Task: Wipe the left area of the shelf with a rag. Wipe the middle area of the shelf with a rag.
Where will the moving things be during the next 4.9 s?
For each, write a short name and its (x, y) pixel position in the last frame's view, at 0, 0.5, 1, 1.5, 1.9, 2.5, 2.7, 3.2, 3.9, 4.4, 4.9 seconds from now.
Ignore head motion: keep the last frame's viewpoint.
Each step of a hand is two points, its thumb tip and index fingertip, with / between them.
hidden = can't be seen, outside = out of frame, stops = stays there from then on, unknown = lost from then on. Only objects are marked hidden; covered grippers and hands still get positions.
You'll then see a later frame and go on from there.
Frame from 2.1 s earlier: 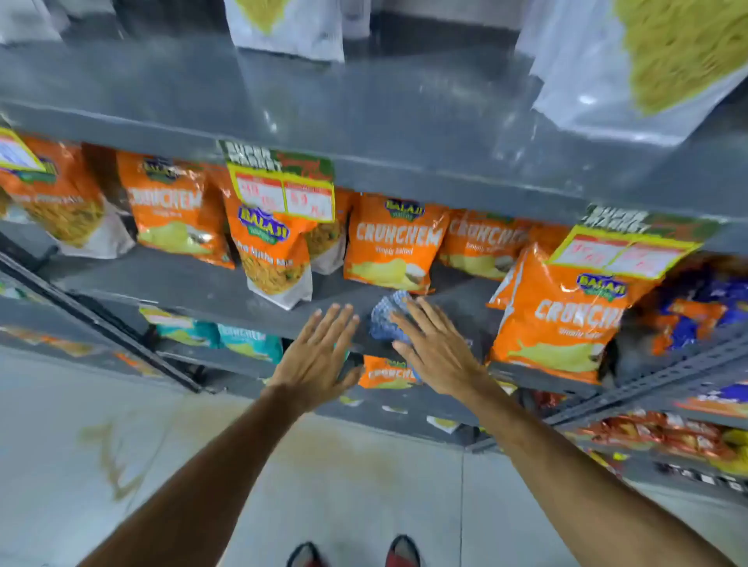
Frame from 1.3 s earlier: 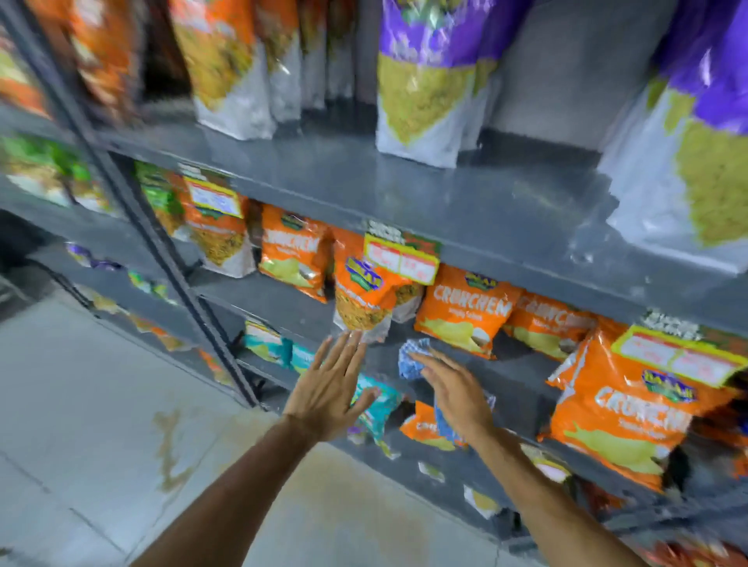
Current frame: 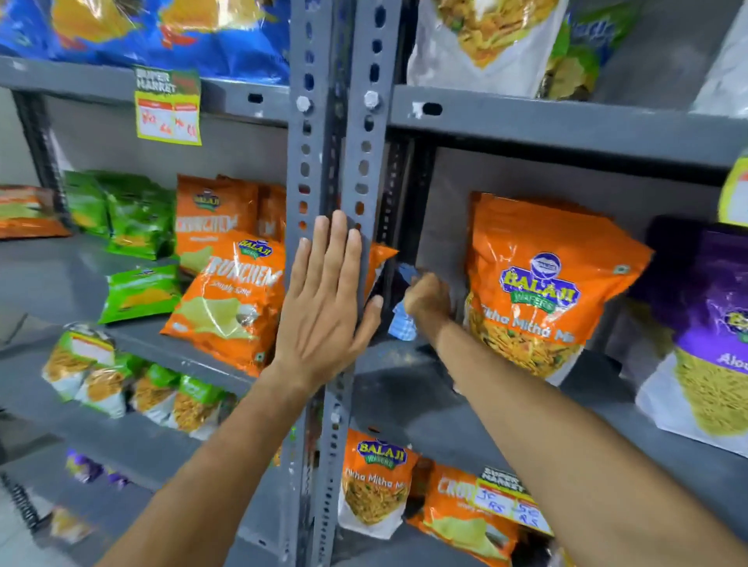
blue checkered rag: (404, 313) (415, 339) (402, 385) (416, 340) (409, 401) (413, 413) (414, 427) (399, 402) (566, 491) (598, 390) (582, 383)
left hand: (372, 288)/(344, 227) (369, 292)/(346, 232) (366, 287)/(341, 228) (370, 291)/(345, 231) (367, 291)/(344, 232) (365, 290)/(342, 230) (366, 290)/(343, 230) (368, 289)/(341, 230) (482, 433)/(431, 374) (480, 434)/(426, 384) (483, 434)/(429, 381)
right hand: (415, 285)/(414, 283) (397, 307)/(400, 314) (390, 338)/(367, 338) (397, 306)/(399, 310) (380, 363)/(359, 357) (384, 378)/(352, 371) (417, 413)/(386, 412) (387, 386)/(352, 376) (569, 480)/(527, 470) (582, 343)/(561, 327) (548, 342)/(534, 335)

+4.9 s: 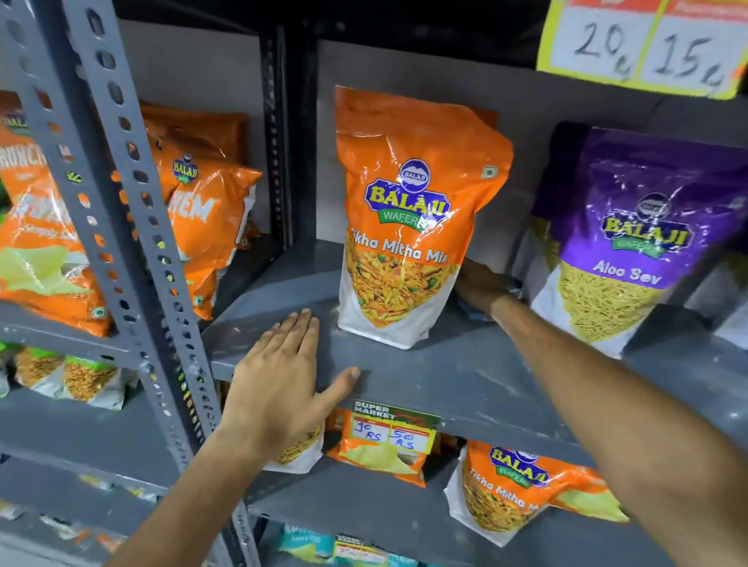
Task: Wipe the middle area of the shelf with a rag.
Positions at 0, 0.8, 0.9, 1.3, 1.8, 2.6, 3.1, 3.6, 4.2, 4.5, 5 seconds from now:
blue checkered rag: (482, 306) (489, 325) (482, 323) (496, 364) (535, 385) (566, 470) (732, 497) (692, 338) (685, 364) (715, 416) outside
left hand: (355, 368)/(311, 319) (356, 367)/(312, 315) (354, 367)/(311, 316) (354, 370)/(311, 319) (356, 371)/(309, 321) (356, 386)/(330, 329) (620, 458)/(549, 350) (633, 461)/(538, 348) (628, 457)/(542, 352) (634, 460)/(541, 355) (627, 458)/(538, 352)
right hand: (450, 268)/(439, 262) (469, 286)/(450, 273) (458, 281)/(441, 273) (472, 331)/(448, 317) (509, 354)/(481, 337) (553, 444)/(513, 436) (698, 459)/(660, 445) (668, 301)/(647, 298) (663, 337)/(631, 322) (696, 393)/(654, 373) (737, 382)/(700, 357)

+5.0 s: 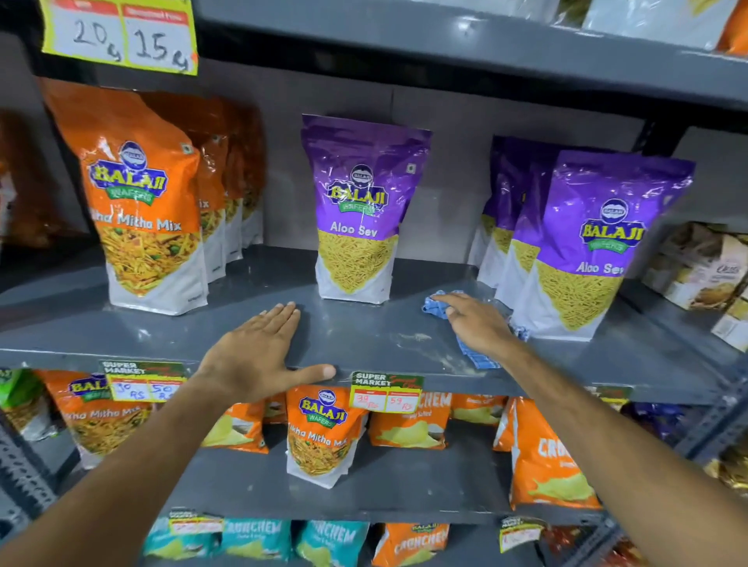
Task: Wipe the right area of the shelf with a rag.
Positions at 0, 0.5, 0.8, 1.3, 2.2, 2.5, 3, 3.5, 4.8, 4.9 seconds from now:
blue checkered rag: (465, 332) (455, 338) (414, 369) (417, 355) (425, 352) (421, 383) (618, 416) (627, 317) (661, 362) (672, 379)
left hand: (327, 368)/(297, 303) (329, 368)/(298, 304) (330, 368)/(297, 304) (330, 369)/(298, 305) (328, 368)/(298, 304) (373, 399)/(351, 318) (582, 402)/(498, 316) (586, 384)/(502, 314) (598, 385)/(506, 319) (598, 386)/(506, 319)
right hand: (454, 307)/(437, 294) (443, 315)/(425, 297) (385, 338)/(362, 327) (400, 332)/(378, 306) (409, 333)/(386, 313) (407, 365)/(374, 353) (600, 386)/(565, 374) (636, 285)/(622, 271) (646, 345)/(614, 330) (649, 356)/(618, 343)

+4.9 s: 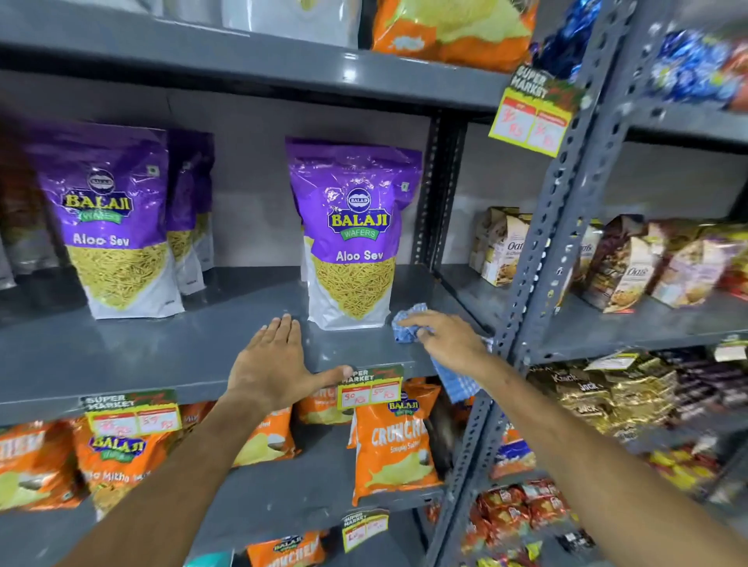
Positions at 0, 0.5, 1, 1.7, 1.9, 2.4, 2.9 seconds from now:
blue checkered rag: (442, 351) (441, 328) (460, 358) (409, 374) (325, 382) (271, 387) (284, 489)
left hand: (351, 369)/(294, 316) (350, 368)/(294, 313) (351, 369)/(293, 315) (297, 389)/(261, 323) (254, 404)/(216, 331) (236, 429)/(192, 385) outside/(195, 512)
right hand: (424, 332)/(399, 324) (431, 306)/(422, 298) (445, 324)/(429, 310) (389, 348)/(376, 331) (307, 360)/(291, 340) (247, 375)/(223, 359) (275, 491)/(244, 473)

